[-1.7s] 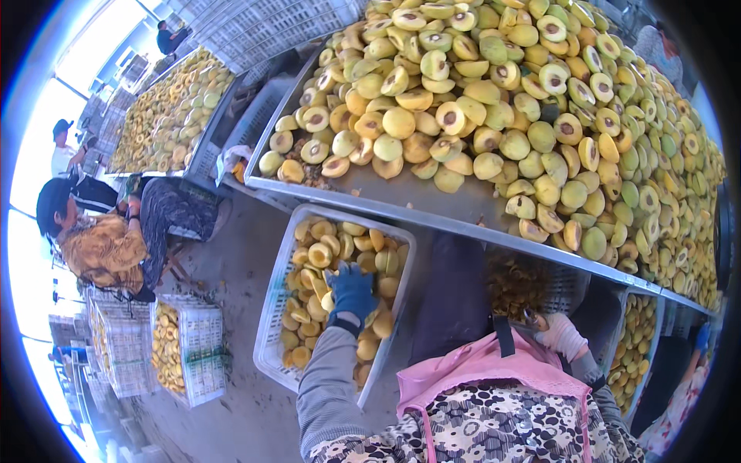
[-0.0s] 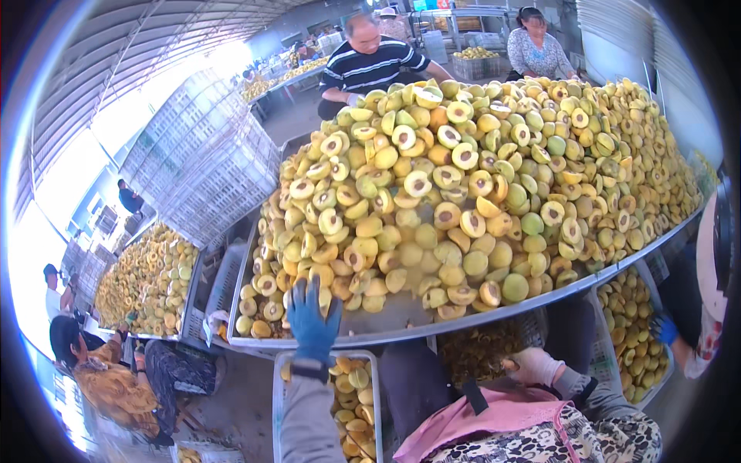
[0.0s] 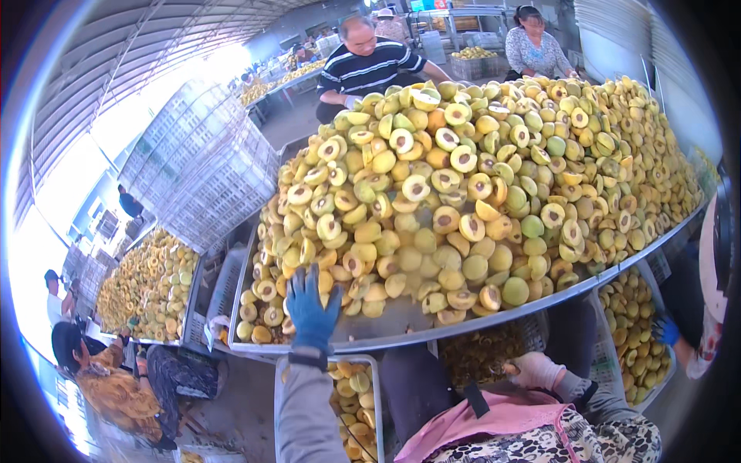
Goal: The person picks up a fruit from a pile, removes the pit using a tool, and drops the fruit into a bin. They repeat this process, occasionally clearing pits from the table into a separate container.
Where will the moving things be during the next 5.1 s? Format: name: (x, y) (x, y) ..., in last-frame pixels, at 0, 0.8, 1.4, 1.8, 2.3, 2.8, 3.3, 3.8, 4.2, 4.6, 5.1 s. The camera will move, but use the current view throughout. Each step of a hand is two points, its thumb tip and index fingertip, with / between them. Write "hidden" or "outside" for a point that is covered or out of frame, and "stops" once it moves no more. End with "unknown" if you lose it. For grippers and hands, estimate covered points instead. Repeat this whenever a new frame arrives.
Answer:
pitting tool with wooden handle: (509, 369) (501, 368) (497, 365) (497, 367) (526, 334) (510, 338) (503, 346) (502, 356) (514, 365) (506, 372) (501, 357)
yellow-green peach half: (434, 303) (434, 303) (434, 303) (443, 275) (476, 312) (491, 330) (484, 339) (493, 344) (516, 344) (484, 351) hidden
yellow peach half: hidden hidden (369, 325) (369, 325) (369, 325) (369, 325) (369, 325) (369, 325) (369, 325) (369, 325) (343, 314)
left hand: (335, 291)/(313, 268) (391, 303)/(372, 280) (458, 271)/(434, 237) (458, 284)/(438, 256) (501, 318)/(479, 285) (506, 324)/(499, 300) (495, 328)/(484, 310) (496, 327)/(498, 322) (515, 332)/(524, 324) (474, 337)/(483, 327) (381, 322)/(352, 317)
right hand: (508, 372)/(514, 369) (509, 375)/(509, 371) (507, 374)/(511, 371) (506, 375)/(508, 371) (520, 346)/(516, 322) (509, 349)/(506, 322) (501, 354)/(496, 333) (501, 370)/(499, 360) (505, 377)/(498, 368) (500, 390)/(493, 387) (507, 357)/(513, 358)

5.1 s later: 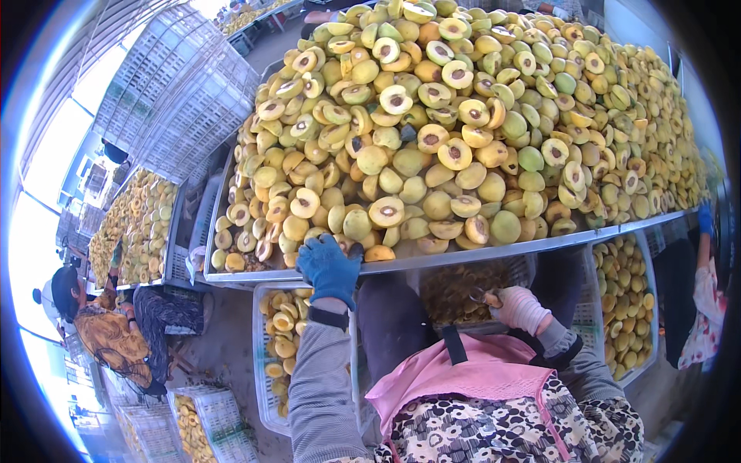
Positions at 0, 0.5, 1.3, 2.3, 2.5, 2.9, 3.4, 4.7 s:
pitting tool with wooden handle: (486, 299) (476, 284) (470, 288) (475, 311) (476, 324) (498, 298) hidden hidden
yellow peach half: (317, 236) (369, 254) (461, 280) (497, 297) (491, 310) hidden hidden hidden
left hand: (359, 246)/(328, 239) (330, 242)/(366, 229) (468, 275)/(444, 241) (488, 265)/(498, 280) (472, 268)/(493, 287) (321, 320)/(315, 313) (279, 296)/(301, 201) (351, 275)/(352, 251)
right hand: (492, 300)/(499, 302) (471, 297)/(467, 265) (483, 303)/(474, 265) (469, 322)/(473, 316) (469, 331)/(457, 320) (506, 304)/(505, 296) (571, 182)/(551, 161) (585, 185)/(566, 160)

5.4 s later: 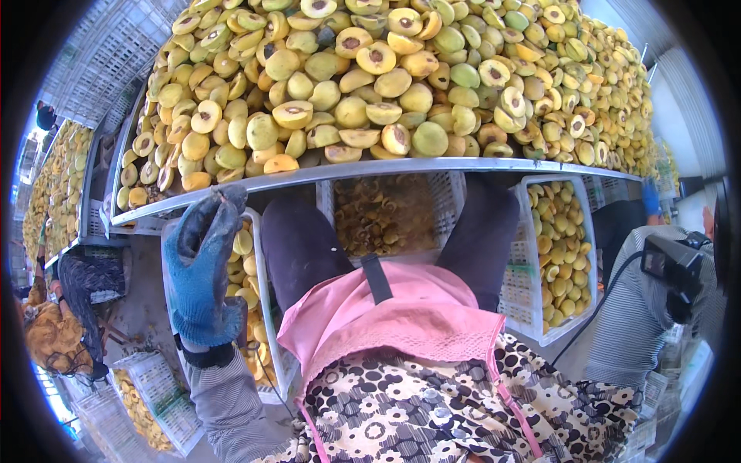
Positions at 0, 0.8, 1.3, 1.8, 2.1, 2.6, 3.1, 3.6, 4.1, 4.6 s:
pitting tool with wooden handle: hidden hidden hidden hidden (496, 208) (453, 199) (412, 185) (446, 164) (434, 177) (398, 194)
orange peach half: (197, 181) (197, 181) (197, 181) (197, 181) (194, 175) (189, 167) (318, 159) (414, 164) (386, 175) (365, 180)
left hand: (225, 206)/(232, 190) (233, 222)/(240, 210) (246, 226)/(245, 210) (237, 205)/(229, 192) (219, 164)/(186, 172) (191, 155)/(187, 146) (283, 146)/(307, 121) (408, 172)/(402, 143) (375, 163)/(378, 139) (365, 164)/(366, 147)

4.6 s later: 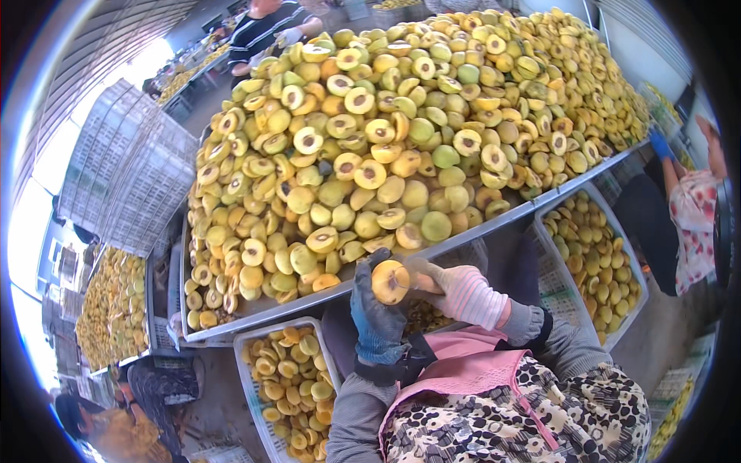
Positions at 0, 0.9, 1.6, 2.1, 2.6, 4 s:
pitting tool with wooden handle: (421, 281) (423, 305) (431, 322) (453, 298) (396, 294) (416, 326)
orange peach half: (390, 281) (409, 291) (419, 303) hidden hidden hidden
orange peach half: (325, 281) (325, 281) (325, 281) (325, 283) (357, 286) (392, 306)
left hand: (386, 271)/(384, 254) (400, 280)/(393, 264) (390, 277)/(411, 287) (337, 282)/(310, 280) (328, 278)/(346, 272) (374, 277)/(394, 279)
right hand: (425, 293)/(416, 261) (426, 313)/(415, 292) (429, 339)/(414, 333) (469, 301)/(458, 296) (405, 302)/(391, 271) (417, 338)/(416, 340)

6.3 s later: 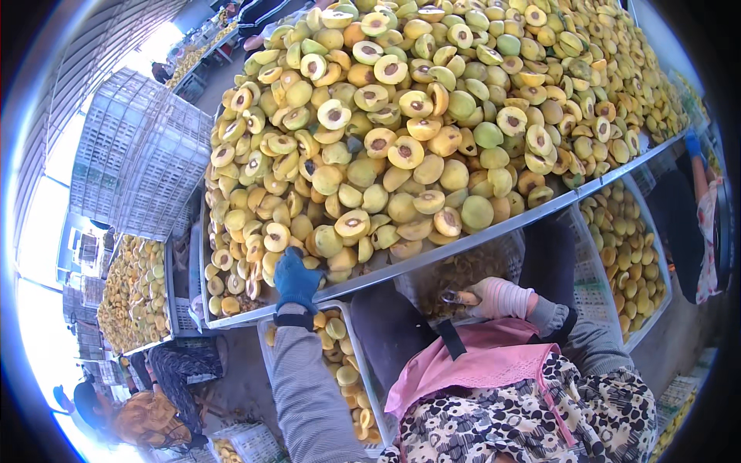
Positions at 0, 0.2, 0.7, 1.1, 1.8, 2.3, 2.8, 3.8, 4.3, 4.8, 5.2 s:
pitting tool with wooden handle: (460, 297) (462, 288) (440, 279) (444, 284) (458, 302) (466, 284) (429, 275) (447, 278) (450, 298) (472, 297) (462, 295)
pale yellow peach half: (308, 263) (297, 269) (412, 276) (422, 279) (380, 303) hidden hidden hidden hidden hidden hidden
yellow-green peach half: hidden (314, 283) (314, 283) (314, 283) (314, 283) (310, 272) (398, 276) (432, 275) (436, 285) hidden hidden
pale yellow peach half: hidden hidden (319, 287) (319, 287) (319, 287) (319, 287) (319, 287) (319, 287) (319, 287) (319, 287) (308, 262)
left hand: (323, 266)/(298, 252) (293, 268)/(282, 260) (433, 277)/(403, 250) (437, 270)/(421, 250) (379, 290)/(381, 276) (315, 270)/(301, 268) (405, 266)/(385, 244) (441, 269)/(427, 249) (400, 265)/(426, 258) (331, 288)/(334, 297) (321, 266)/(298, 257)
right hand: (470, 308)/(473, 301) (467, 304)/(467, 295) (441, 292)/(434, 261) (439, 293)/(438, 277) (469, 321)/(460, 312) (475, 290)/(479, 284) (427, 287)/(420, 263) (448, 288)/(442, 272) (444, 309)/(448, 307) (482, 302)/(485, 302) (476, 299)/(480, 297)

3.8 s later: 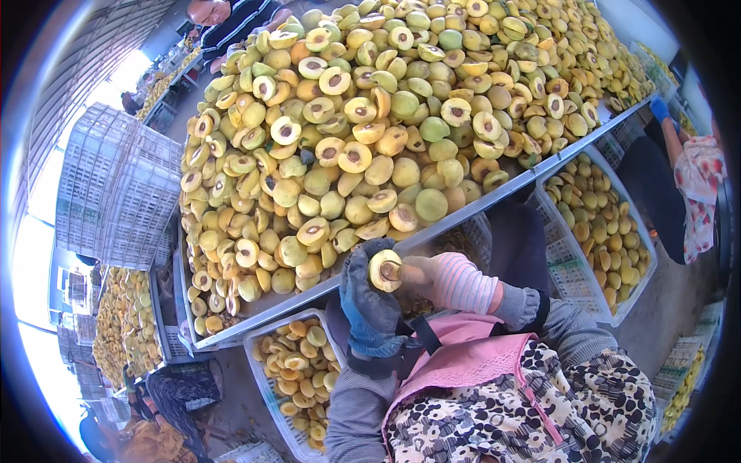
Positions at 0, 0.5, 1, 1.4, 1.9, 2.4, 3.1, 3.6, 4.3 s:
pitting tool with wooden handle: (409, 273) (416, 292) (441, 290) (433, 290) (406, 274) (404, 273) (418, 262) (422, 272) (419, 276)
pale yellow peach half: (284, 280) (284, 280) (284, 280) (272, 272) (274, 271) (374, 278) (406, 268) (392, 273) (409, 275)
left hand: (396, 263)/(380, 246) (356, 264)/(383, 255) (299, 296)/(303, 304) (292, 277)/(270, 272) (275, 276)/(277, 253) (352, 268)/(372, 245) (395, 271)/(389, 245) (394, 268)/(368, 241) (393, 270)/(389, 250)
right hand: (411, 283)/(403, 268) (411, 304)/(416, 302) (452, 293)/(456, 293) (447, 292)/(452, 289) (411, 286)/(404, 267) (408, 283)/(397, 256) (412, 277)/(398, 265) (423, 281)/(414, 252) (427, 283)/(417, 271)

